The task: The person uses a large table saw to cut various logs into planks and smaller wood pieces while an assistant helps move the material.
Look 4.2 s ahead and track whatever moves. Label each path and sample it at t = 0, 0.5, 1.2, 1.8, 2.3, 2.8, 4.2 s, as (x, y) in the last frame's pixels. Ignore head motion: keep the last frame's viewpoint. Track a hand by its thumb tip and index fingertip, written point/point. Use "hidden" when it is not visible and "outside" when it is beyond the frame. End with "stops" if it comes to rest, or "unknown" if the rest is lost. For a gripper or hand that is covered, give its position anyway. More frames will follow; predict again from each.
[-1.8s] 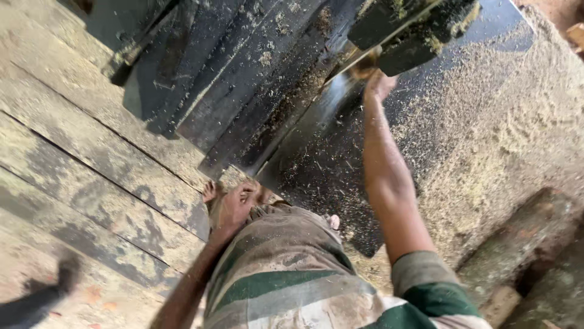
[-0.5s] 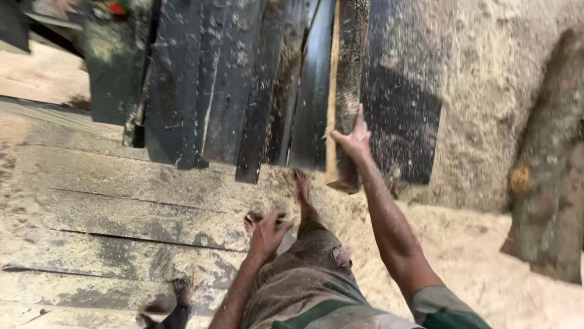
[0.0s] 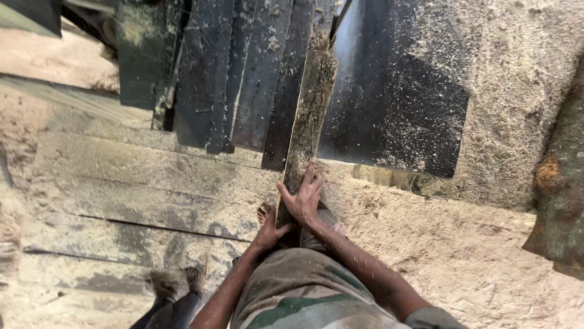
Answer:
bark-covered wood slab with a sawn side: (308, 123) (316, 73) (319, 43) (314, 17) outside outside outside
long thin log with an orange knot: (562, 164) (562, 164) (562, 164) (562, 164) (562, 164) (562, 164) (516, 153)
left hand: (295, 224)/(287, 202) (309, 177)/(282, 149) (317, 125)/(295, 99) (298, 71)/(293, 69) (299, 64)/(294, 63) (255, 245)/(254, 256) (333, 204)/(320, 199)
right hand: (277, 183)/(318, 158) (289, 131)/(326, 109) (305, 82)/(337, 73) (323, 100)/(323, 91) (340, 36)/(343, 35) (367, 117)/(388, 101) (446, 252)/(477, 248)

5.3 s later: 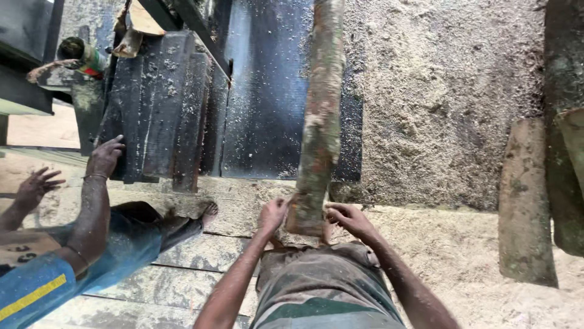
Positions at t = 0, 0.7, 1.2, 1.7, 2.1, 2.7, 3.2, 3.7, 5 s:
long thin log with an orange knot: (321, 110) (296, 95) (271, 121) (267, 170) (268, 156) (264, 127) (265, 89) (271, 47) (285, 20)
left hand: (292, 197)/(289, 201) (301, 202)/(300, 190) (285, 221)/(288, 210) (274, 311)/(267, 275) (279, 286)/(274, 256) (284, 253)/(280, 233) (279, 204)/(271, 190) (291, 136)/(276, 134) (279, 124)/(274, 123)
right hand: (331, 214)/(331, 206) (291, 184)/(298, 179) (269, 200)/(305, 181) (257, 284)/(299, 256) (262, 262)/(298, 235) (257, 230)/(287, 203) (262, 182)/(298, 157) (268, 109)/(294, 88) (304, 35)/(312, 26)

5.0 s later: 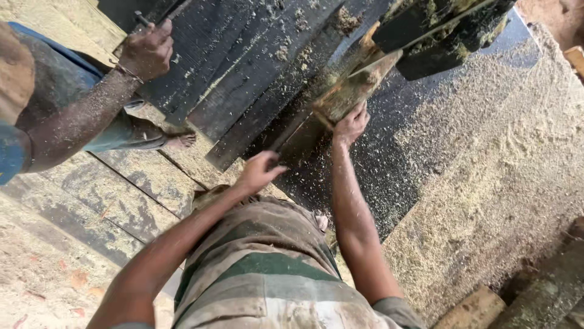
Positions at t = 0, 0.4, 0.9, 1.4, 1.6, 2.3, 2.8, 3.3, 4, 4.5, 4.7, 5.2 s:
long thin log with an orange knot: (358, 80) (376, 64) (408, 63) (408, 63) (342, 143) (224, 232) (237, 200) (275, 141) (306, 121) (316, 108) (320, 98) (340, 81)
left hand: (283, 169)/(275, 157) (215, 182)/(211, 176) (208, 173)/(205, 168) (196, 210)/(195, 194) (188, 230)/(189, 212) outside/(148, 283) (165, 300)/(165, 256) (211, 242)/(196, 196) (282, 165)/(266, 127) (291, 145)/(276, 124) (294, 139)/(279, 116) (237, 185)/(235, 184)
right hand: (358, 104)/(367, 98) (397, 69)/(396, 68) (360, 178)/(388, 181) (359, 202)/(375, 205) (325, 169)/(357, 175) (167, 287)/(215, 270) (184, 246)/(227, 239) (227, 188)/(262, 187) (298, 120)/(323, 127) (299, 144)/(306, 140) (307, 135)/(315, 130) (353, 84)/(355, 85)

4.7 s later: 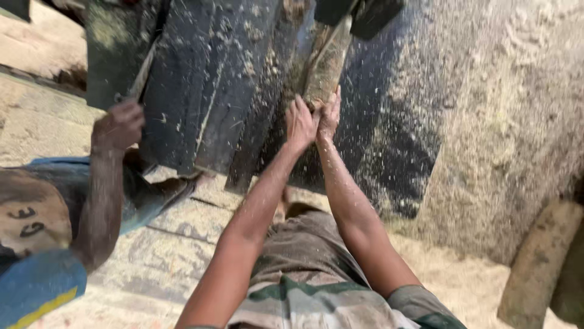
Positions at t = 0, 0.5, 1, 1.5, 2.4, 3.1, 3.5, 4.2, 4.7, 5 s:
long thin log with an orange knot: (327, 59) (341, 28) (346, 22) (346, 22) (247, 218) (245, 176) (257, 159) (259, 159) (316, 119) (316, 119)
left hand: (321, 115)/(296, 100) (287, 187)/(286, 186) (256, 219)/(254, 218) (260, 256)/(255, 245) (217, 307)/(214, 295) (236, 265)/(207, 229) (243, 219)/(220, 181) (218, 183)/(223, 167) (233, 175)/(235, 161) (222, 239)/(222, 229)
right hand: (333, 103)/(339, 93) (357, 22)/(360, 22) (335, 159)/(355, 144) (328, 161)/(342, 149) (211, 276)/(252, 254) (213, 208)/(259, 191) (226, 163)/(271, 150) (224, 150)/(262, 142) (331, 287)/(334, 284) (344, 284)/(344, 283)

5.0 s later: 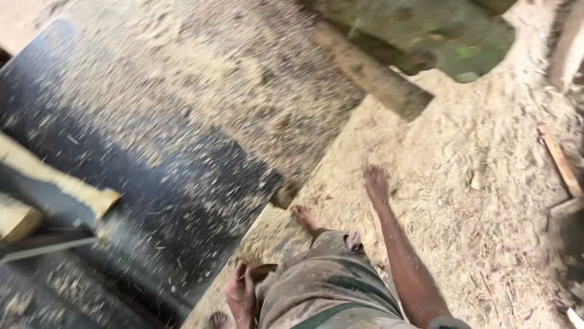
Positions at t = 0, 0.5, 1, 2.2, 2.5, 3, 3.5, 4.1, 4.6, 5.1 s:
short thick grey-green log: (429, 32) (370, 37) (383, 47) (298, 115) (290, 136) (290, 146) (277, 144) (278, 141) (268, 151) (264, 207)
left hand: (247, 267)/(241, 263) (262, 260)/(257, 253) (263, 227)/(256, 218) (373, 163)/(357, 141) (366, 188)/(355, 162) (355, 216)/(348, 192) (291, 194)/(306, 185) (290, 181)/(290, 173) (278, 202)/(293, 186) (281, 247)/(282, 249)
right hand: (367, 164)/(374, 162) (471, 36)/(467, 36) (478, 71)/(459, 67) (401, 144)/(375, 159) (377, 157)/(357, 172) (345, 163)/(341, 165) (327, 165)/(325, 158) (323, 136)/(321, 154) (307, 157)/(314, 157) (301, 245)/(304, 204)

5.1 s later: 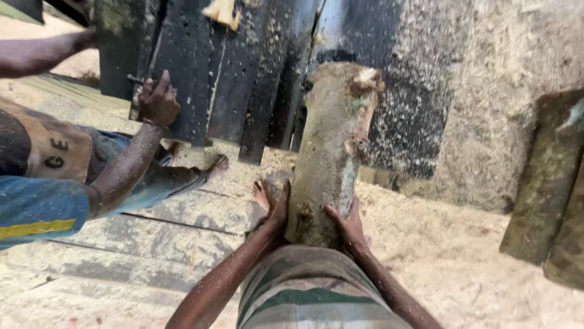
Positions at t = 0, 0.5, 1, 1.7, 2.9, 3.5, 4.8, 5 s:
short thick grey-green log: (330, 154) (313, 136) (325, 119) (340, 45) (340, 0) outside outside outside
left hand: (285, 184)/(272, 184) (269, 167)/(291, 187) (297, 174)/(298, 173) (313, 82)/(305, 95) (345, 51)/(346, 56) (352, 4)/(351, 26) (293, 154)/(292, 155) (306, 162)/(300, 162)
right hand: (326, 208)/(350, 191) (315, 187)/(335, 171) (326, 171)/(341, 155) (346, 76)/(359, 70) (355, 34)/(375, 20) outside (417, 26)/(428, 20) (415, 54)/(427, 38)

